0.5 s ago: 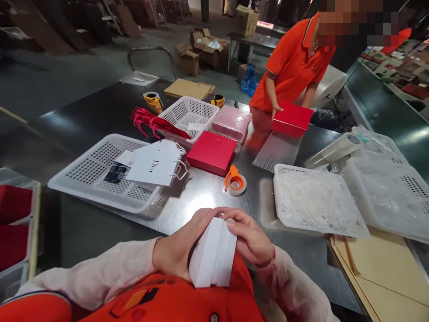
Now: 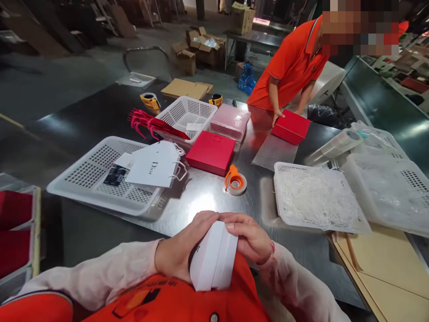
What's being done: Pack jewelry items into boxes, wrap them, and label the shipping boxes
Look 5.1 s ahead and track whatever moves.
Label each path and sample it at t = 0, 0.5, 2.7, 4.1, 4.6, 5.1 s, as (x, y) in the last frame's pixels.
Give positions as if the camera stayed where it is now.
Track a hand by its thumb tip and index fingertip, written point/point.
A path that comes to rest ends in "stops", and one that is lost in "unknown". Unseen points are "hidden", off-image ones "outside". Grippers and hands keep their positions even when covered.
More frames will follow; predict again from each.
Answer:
white Dior jewelry box: (214, 256) (212, 255) hidden (242, 203) stops
bunch of white Dior paper bags: (153, 165) (153, 165) (138, 149) hidden hidden (131, 141)
left hand: (207, 289)/(217, 216) (208, 289)/(215, 218) (158, 172)/(161, 154) unknown
right hand: (226, 228)/(223, 222) (223, 228)/(222, 223) (150, 197)/(149, 195) (149, 192)/(153, 193) unknown

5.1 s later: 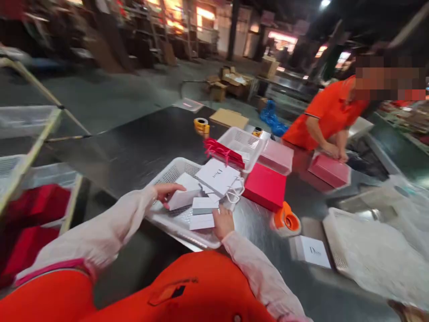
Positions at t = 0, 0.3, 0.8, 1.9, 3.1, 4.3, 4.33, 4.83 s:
white Dior box lid: (204, 204) (206, 203) (189, 201) (250, 224) (254, 228) (240, 241) stops
white box base with black lining: (204, 212) (200, 213) (189, 215) (251, 238) (295, 295) (255, 274) stops
white Dior box lid: (186, 186) (169, 185) (151, 195) hidden hidden (239, 212) stops
white box base with black lining: (184, 199) (174, 195) (160, 203) hidden hidden (238, 223) stops
black foam insert: hidden hidden hidden hidden (291, 284) (263, 267) stops
left hand: (188, 190)/(184, 195) (170, 191)/(169, 189) (146, 202)/(154, 201) (254, 238)/(254, 207) (267, 254)/(261, 218) (252, 265)/(249, 270) (253, 265)/(249, 270) (254, 271)/(250, 275)
right hand: (215, 223)/(213, 211) (197, 225)/(192, 202) (194, 222)/(195, 196) (246, 243)/(254, 226) (301, 308)/(296, 271) (261, 278)/(259, 261) stops

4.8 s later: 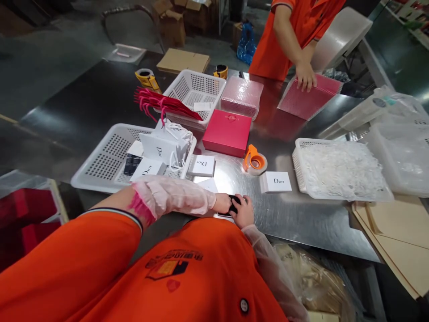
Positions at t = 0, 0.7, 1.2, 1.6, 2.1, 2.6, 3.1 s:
white box base with black lining: (227, 212) (232, 204) (234, 203) (231, 203) (232, 206) stops
black foam insert: (234, 203) (235, 204) (239, 204) (239, 205) (262, 205) (248, 209) (246, 208)
dark jewelry packet with barcode: hidden hidden (133, 158) (123, 157) (188, 169) (235, 202) (235, 203)
left hand: (226, 208)/(222, 211) (221, 191)/(224, 187) (136, 153)/(133, 154) (129, 154)/(126, 155) (186, 173)/(192, 159) (232, 204)/(241, 196) (230, 205)/(240, 199)
right hand: (232, 212)/(230, 200) (234, 207)/(232, 201) (239, 206)/(236, 200) (237, 205)/(237, 202) (253, 201)/(256, 202) (237, 213)/(244, 205) (236, 213)/(242, 204)

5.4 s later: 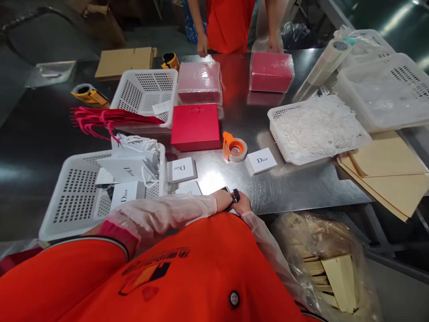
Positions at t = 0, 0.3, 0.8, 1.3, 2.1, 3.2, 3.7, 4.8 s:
white Dior box lid: (188, 190) (188, 190) (188, 190) (188, 190) (188, 190) (224, 193) (229, 199) (220, 197)
white box base with black lining: (230, 202) (222, 200) (221, 199) (216, 200) (218, 200) (232, 201) (235, 199) (224, 208)
black foam insert: (236, 194) (236, 194) (237, 193) (213, 191) (217, 191) hidden hidden hidden
dark jewelry packet with barcode: (227, 192) (223, 197) (223, 195) (215, 199) (219, 198) hidden hidden hidden
left hand: (230, 202)/(228, 203) (219, 202)/(221, 199) (214, 202)/(217, 201) (200, 184)/(204, 184) (212, 195)/(213, 192) (223, 210)/(223, 184) (225, 215)/(225, 190) (216, 201)/(214, 201)
right hand: (229, 203)/(230, 196) (229, 203)/(231, 196) (229, 202)/(232, 194) (221, 192)/(213, 186) (224, 191)/(219, 186) (234, 208)/(234, 181) (230, 207)/(233, 183) (227, 195)/(228, 190)

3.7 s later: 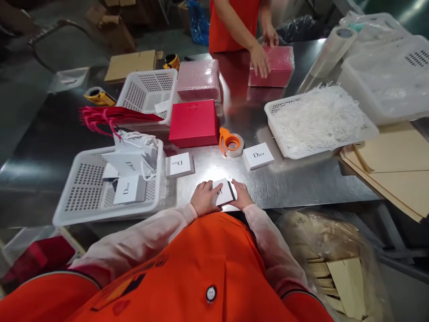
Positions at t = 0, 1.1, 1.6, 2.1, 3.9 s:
white Dior box lid: (223, 192) (217, 191) (218, 190) (228, 177) (260, 149)
white box base with black lining: (231, 194) (224, 203) (225, 199) (236, 186) (251, 155)
white Dior box lid: (179, 164) (179, 164) (179, 164) (179, 164) (187, 168)
white box base with black lining: (182, 173) (182, 173) (182, 173) (182, 173) (218, 192)
left hand: (220, 210)/(221, 184) (212, 195)/(210, 195) (212, 198)/(208, 191) (219, 180)/(218, 178) (189, 181)/(186, 154)
right hand: (226, 202)/(230, 179) (223, 190)/(225, 185) (222, 190)/(225, 185) (236, 169)/(239, 164) (216, 200)/(217, 186)

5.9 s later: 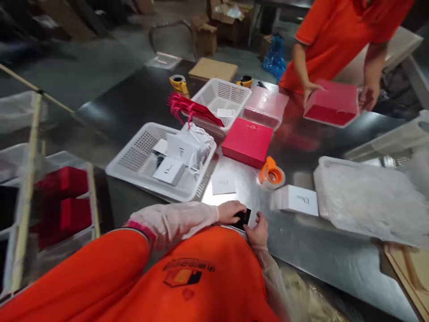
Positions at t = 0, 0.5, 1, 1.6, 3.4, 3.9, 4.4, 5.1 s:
white box base with black lining: (240, 219) (237, 211) (236, 213) (236, 223) (238, 221) (232, 213) (233, 217) (231, 213)
black foam insert: (244, 216) (245, 214) (277, 230) (249, 221) (248, 221) (244, 217) (243, 216) hidden
dark jewelry packet with barcode: hidden (154, 155) (196, 183) (242, 215) (245, 214) (240, 215) (238, 212) (235, 209)
left hand: (237, 219)/(244, 214) (203, 170)/(205, 175) unknown
right hand: (246, 224)/(255, 212) (240, 213)/(242, 208) (268, 224)/(270, 226) (241, 225)/(247, 213) (240, 226)/(245, 212) (241, 222)/(242, 211) (239, 221)/(240, 209) unknown

